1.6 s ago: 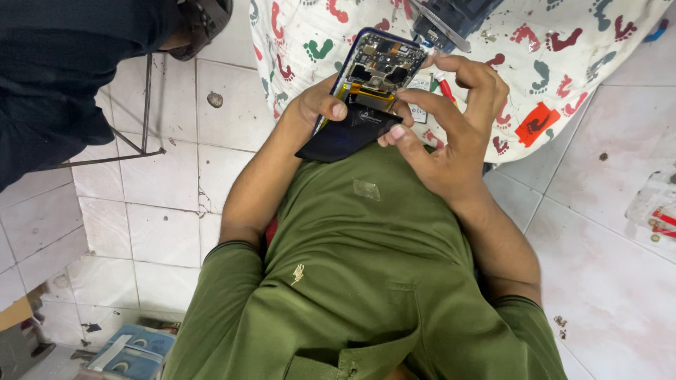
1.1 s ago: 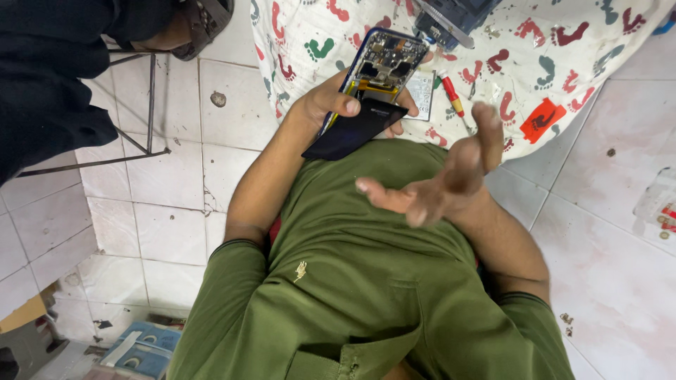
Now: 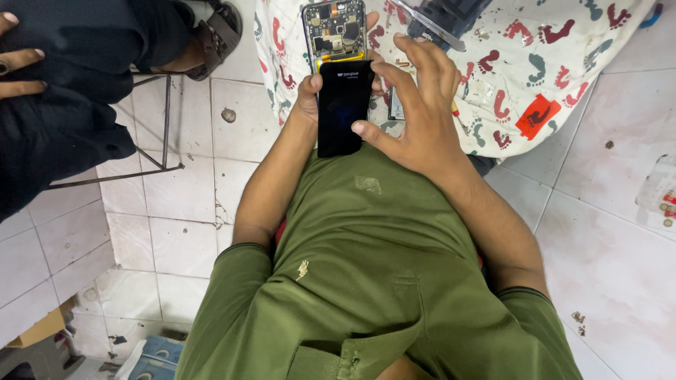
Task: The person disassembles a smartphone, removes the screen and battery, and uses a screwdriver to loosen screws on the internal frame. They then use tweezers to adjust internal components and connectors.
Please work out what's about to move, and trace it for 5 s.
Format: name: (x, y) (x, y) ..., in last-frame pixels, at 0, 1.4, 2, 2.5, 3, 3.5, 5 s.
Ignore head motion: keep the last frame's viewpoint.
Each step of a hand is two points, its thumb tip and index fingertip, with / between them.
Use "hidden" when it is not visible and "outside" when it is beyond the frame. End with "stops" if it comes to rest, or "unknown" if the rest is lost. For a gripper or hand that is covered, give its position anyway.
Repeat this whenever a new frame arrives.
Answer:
opened smartphone frame with exposed circuit board: (336, 47) (352, 52) (352, 51) (349, 51) (321, 37) (322, 31) (308, 32)
gray-blue phone back cover: (456, 11) (456, 11) (456, 11) (456, 11) (456, 11) (456, 11) outside
metal tweezers: (433, 26) (433, 26) (433, 26) (433, 26) (433, 26) (433, 26) (566, 18)
small black camera cover plate: (425, 32) (425, 32) (425, 32) (425, 32) (425, 32) (425, 32) (531, 5)
left hand: (317, 82)/(373, 16) (324, 78)/(381, 64) (323, 78)/(381, 62) (318, 79)/(376, 65) (308, 69)/(353, 6) (332, 46)/(341, 30) (331, 46)/outside
right hand: (351, 127)/(377, 69) (387, 67)/(369, 58) (394, 67)/(371, 60) (401, 68)/(367, 59) (409, 77)/(400, 47) (462, 46)/(478, 19) (553, 11)/outside

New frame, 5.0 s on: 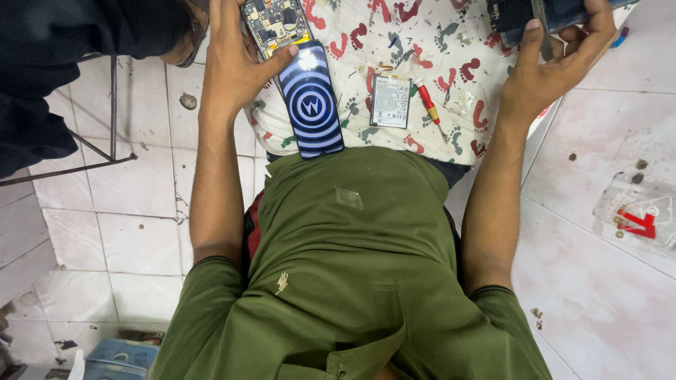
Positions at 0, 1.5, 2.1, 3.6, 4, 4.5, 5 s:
opened smartphone frame with exposed circuit board: (277, 27) (280, 26) (281, 31) (285, 21) (283, 19) (291, 23) (291, 17)
gray-blue phone back cover: (560, 11) (587, 25) (535, 25) (501, 7) stops
metal tweezers: (542, 30) (495, 47) (487, 52) (528, 35) stops
small black camera cover plate: (509, 14) (414, 44) stops
left hand: (303, 44)/outside (306, 40)/outside (302, 46)/outside (275, 37)/outside (268, 30)/outside (275, 32)/outside (286, 39)/(283, 18)
right hand: (529, 19)/(583, 1) (561, 40)/(626, 16) (518, 48)/(541, 19) (458, 106)/(473, 87) (453, 98)/(465, 81) (456, 102)/(468, 81) (293, 120)/(336, 29)

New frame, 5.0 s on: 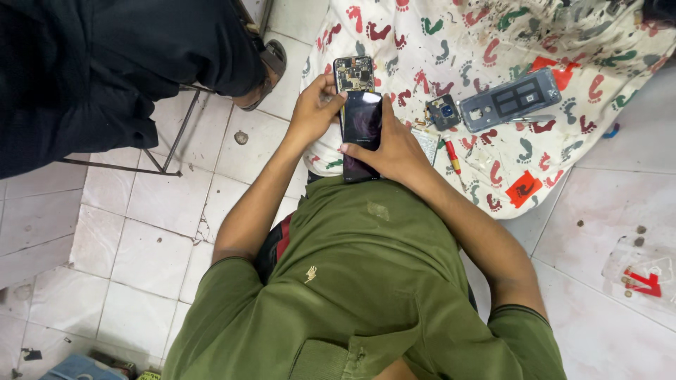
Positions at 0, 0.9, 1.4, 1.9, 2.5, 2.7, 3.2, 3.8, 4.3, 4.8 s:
opened smartphone frame with exposed circuit board: (354, 80) (371, 78) (377, 159) (358, 129) (357, 135) (359, 139) (359, 134) (360, 133) (364, 145) (364, 150)
smartphone display screen: (362, 135) (398, 109) (431, 137) (405, 103) (406, 124) (410, 126) (409, 116) (408, 112) (415, 134) (415, 140)
left hand: (347, 94)/(348, 81) (333, 83)/(360, 68) (393, 123)/(419, 152) (356, 126)/(423, 120) (343, 159)/(414, 137) (347, 165)/(406, 154) (353, 156)/(425, 116) (359, 154)/(421, 130) (357, 172)/(420, 154) (358, 173)/(416, 162)
right hand: (343, 150)/(386, 92) (382, 141)/(422, 53) (416, 159)/(386, 141) (426, 153)/(444, 120) (409, 210)/(425, 152) (387, 199)/(397, 161) (373, 221)/(375, 185) (406, 209)/(400, 187) (408, 196)/(410, 166) (412, 191)/(426, 152)

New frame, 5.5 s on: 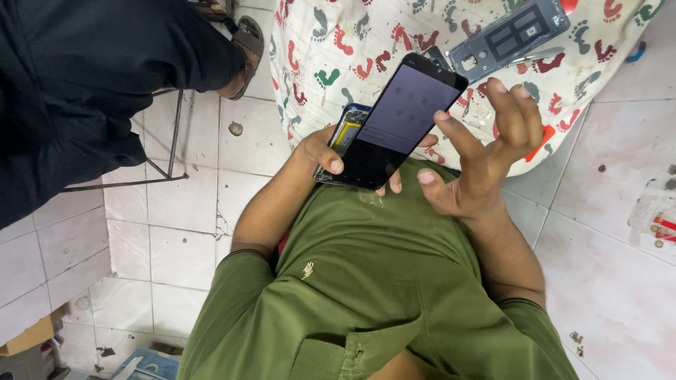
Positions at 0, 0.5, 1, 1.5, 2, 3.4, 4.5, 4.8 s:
opened smartphone frame with exposed circuit board: (343, 137) (345, 134) (344, 134) (345, 137) (341, 129) (372, 244) (170, 225) (254, 186)
smartphone display screen: (400, 121) (400, 117) (398, 117) (401, 121) (392, 110) (385, 99) (73, 94) (215, 66)
left hand: (337, 168)/(416, 129) (338, 163)/(409, 131) (336, 164)/(415, 126) (338, 167)/(415, 126) (335, 157)/(410, 116) (333, 184)/(410, 177) (281, 219)/(355, 84) (349, 215)/(318, 37)
right hand: (420, 168)/(440, 116) (418, 169)/(433, 118) (444, 149)/(451, 103) (430, 154)/(443, 104) (432, 166)/(444, 117) (475, 300)/(507, 258) (463, 238)/(505, 199) (445, 232)/(488, 181)

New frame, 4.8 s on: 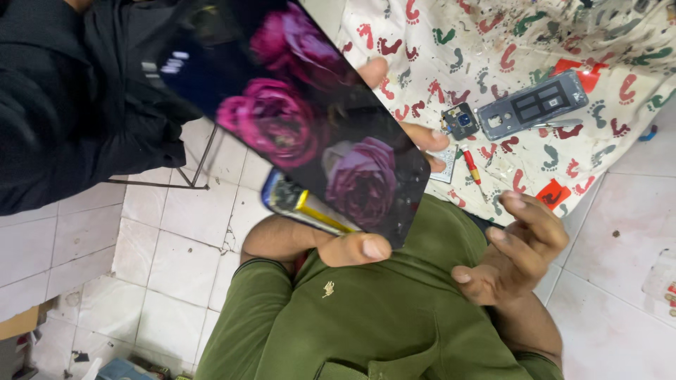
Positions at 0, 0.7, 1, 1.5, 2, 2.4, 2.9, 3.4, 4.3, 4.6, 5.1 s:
opened smartphone frame with exposed circuit board: (308, 209) (404, 170) (391, 159) (385, 155) (378, 146) (377, 147) (382, 151) (384, 153) stops
smartphone display screen: (296, 111) (432, 135) (444, 132) (411, 124) (394, 113) (391, 107) (391, 113) stops
left hand: (390, 242)/(375, 97) (430, 189)/(426, 117) (399, 143)/(422, 127) (396, 134)/(418, 130) (379, 115)/(407, 109) (385, 121)/(395, 102) (393, 126)/(396, 110) (394, 128)/(396, 113) (400, 131)/(393, 111) stops
right hand: (457, 271)/(498, 228) (420, 161)/(435, 118) (439, 137)/(440, 117) (408, 132)/(428, 108) (387, 173)/(382, 167) (387, 174)/(383, 167) (389, 173)/(386, 167) (388, 176)/(385, 170) (392, 177)/(390, 174) stops

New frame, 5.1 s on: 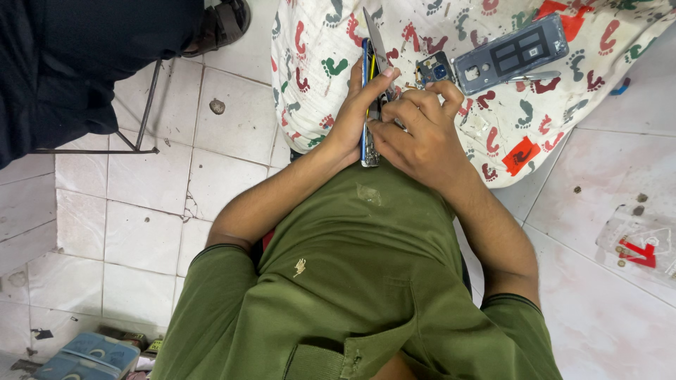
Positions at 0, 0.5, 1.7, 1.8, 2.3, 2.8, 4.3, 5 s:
opened smartphone frame with exposed circuit board: (371, 104) (372, 107) (367, 100) (368, 99) (367, 102) (363, 104) (374, 104) (386, 95)
smartphone display screen: (379, 57) (387, 59) (388, 69) (386, 68) (382, 66) (387, 63) (460, 82) (508, 114)
left hand: (385, 73)/(379, 51) (387, 74)/(391, 62) (370, 69)/(396, 58) (366, 62)/(396, 57) (362, 63)/(386, 62) (365, 65)/(391, 62) (387, 84)/(387, 41) (408, 96)/(405, 28)
right hand: (374, 133)/(375, 127) (378, 136)/(376, 127) (399, 139)/(406, 130) (393, 136)/(392, 130) (388, 125)/(380, 119) (383, 128)/(384, 125) (476, 121)/(487, 90) (470, 119)/(472, 90)

